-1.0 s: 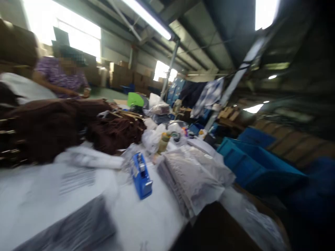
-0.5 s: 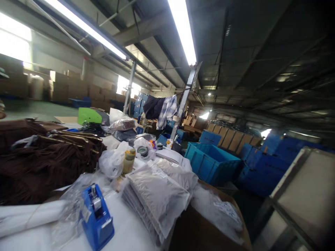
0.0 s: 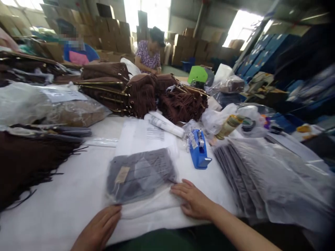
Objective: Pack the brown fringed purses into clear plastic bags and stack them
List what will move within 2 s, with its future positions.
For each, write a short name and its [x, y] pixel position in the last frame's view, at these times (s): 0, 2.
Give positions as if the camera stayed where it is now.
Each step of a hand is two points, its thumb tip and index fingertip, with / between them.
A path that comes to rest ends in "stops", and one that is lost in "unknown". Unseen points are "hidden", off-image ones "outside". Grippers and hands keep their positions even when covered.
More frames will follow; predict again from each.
right hand: [182, 207]/[170, 191] [213, 164]/[221, 158]

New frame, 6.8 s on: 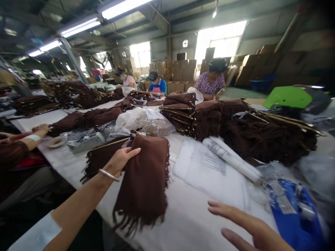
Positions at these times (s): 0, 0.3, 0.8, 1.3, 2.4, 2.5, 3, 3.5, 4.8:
brown fringed purse: [145, 178] [220, 225] [221, 230] [223, 236] [223, 237] [223, 239] [222, 237] [222, 229] [216, 241]
left hand: [141, 150]/[142, 151] [195, 227]/[192, 224] [181, 230]/[181, 220] [178, 207]/[179, 204] [184, 241]/outside [181, 241]/outside [162, 208]/[162, 210] [192, 241]/[190, 246] [183, 192]/[186, 191]
right hand: [225, 236]/[213, 216] outside/[206, 220] outside/[200, 237] outside/[202, 245] outside/[187, 220] outside/[185, 219] [188, 243]/[184, 219] [198, 246]/[186, 215] outside/[188, 244]

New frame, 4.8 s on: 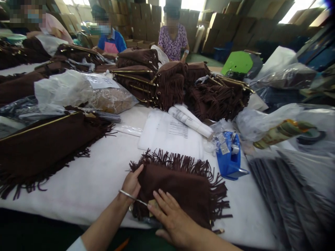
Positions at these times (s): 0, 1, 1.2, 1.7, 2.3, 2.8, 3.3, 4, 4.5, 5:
brown fringed purse: [176, 192] [171, 188] [173, 188] [178, 189] [175, 192] [175, 186] [174, 179] [173, 189] [175, 187] [177, 186]
left hand: [146, 164]/[150, 162] [189, 213]/[204, 214] [195, 213]/[207, 210] [198, 219]/[210, 216] [142, 165]/[143, 167] [158, 151]/[163, 160] [172, 158]/[178, 160] [166, 211]/[176, 204] [182, 182]/[191, 173] [184, 192]/[192, 183]
right hand: [157, 235]/[150, 207] [241, 232]/[225, 228] [227, 238]/[214, 234] [245, 194]/[225, 178] [232, 187]/[217, 183] [198, 154]/[189, 166] [195, 152]/[186, 164] [201, 211]/[187, 198] [219, 167]/[203, 170] [204, 170]/[198, 162]

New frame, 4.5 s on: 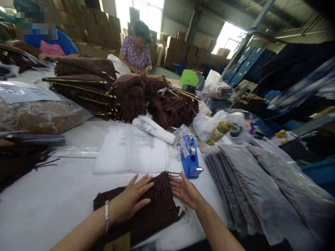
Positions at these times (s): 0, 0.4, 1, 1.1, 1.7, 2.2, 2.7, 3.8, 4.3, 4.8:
brown fringed purse: [137, 213] [138, 212] [132, 212] [132, 213] [131, 207] [125, 206] [105, 214] stops
clear plastic bag with printed text: hidden hidden hidden hidden [135, 150] [134, 153] [133, 153] [129, 160] [130, 159] [132, 158]
left hand: [146, 203]/[155, 188] [149, 214]/[158, 199] [157, 204]/[164, 194] [157, 205]/[164, 196] [137, 170]/[141, 163] [119, 173]/[127, 165] [115, 163]/[111, 168] [99, 167]/[101, 168] [96, 170]/[105, 160] [94, 184]/[98, 173]
right hand: [181, 173]/[169, 181] [167, 181]/[162, 174] [150, 236]/[148, 207] [155, 241]/[149, 221] [153, 198]/[146, 184] [154, 197]/[146, 185] [147, 182]/[140, 175] [105, 172]/[107, 158] [120, 165]/[112, 163] [167, 163]/[169, 151]

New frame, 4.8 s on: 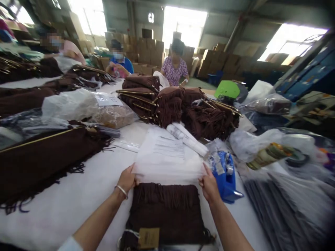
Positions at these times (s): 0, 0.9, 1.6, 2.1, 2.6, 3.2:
brown fringed purse: [165, 215] [165, 220] [169, 233] [179, 203] [171, 191] [170, 203]
clear plastic bag with printed text: [167, 159] [165, 171] [170, 222] [179, 203] [171, 197] [170, 207]
left hand: [138, 172]/[141, 164] [132, 193]/[137, 189] [122, 246]/[129, 237] [128, 184]/[130, 169] [118, 232]/[126, 206] [138, 222]/[145, 212]
right hand: [201, 173]/[203, 162] [198, 200]/[196, 192] unknown

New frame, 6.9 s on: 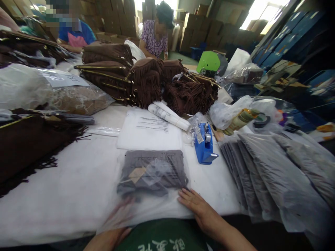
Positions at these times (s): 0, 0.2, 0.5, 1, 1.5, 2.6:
right hand: [198, 213]/[179, 202] [191, 212]/[178, 201] [166, 199]/[155, 191] [200, 206]/[186, 200] [191, 214]/[183, 202] [196, 179]/[197, 187]

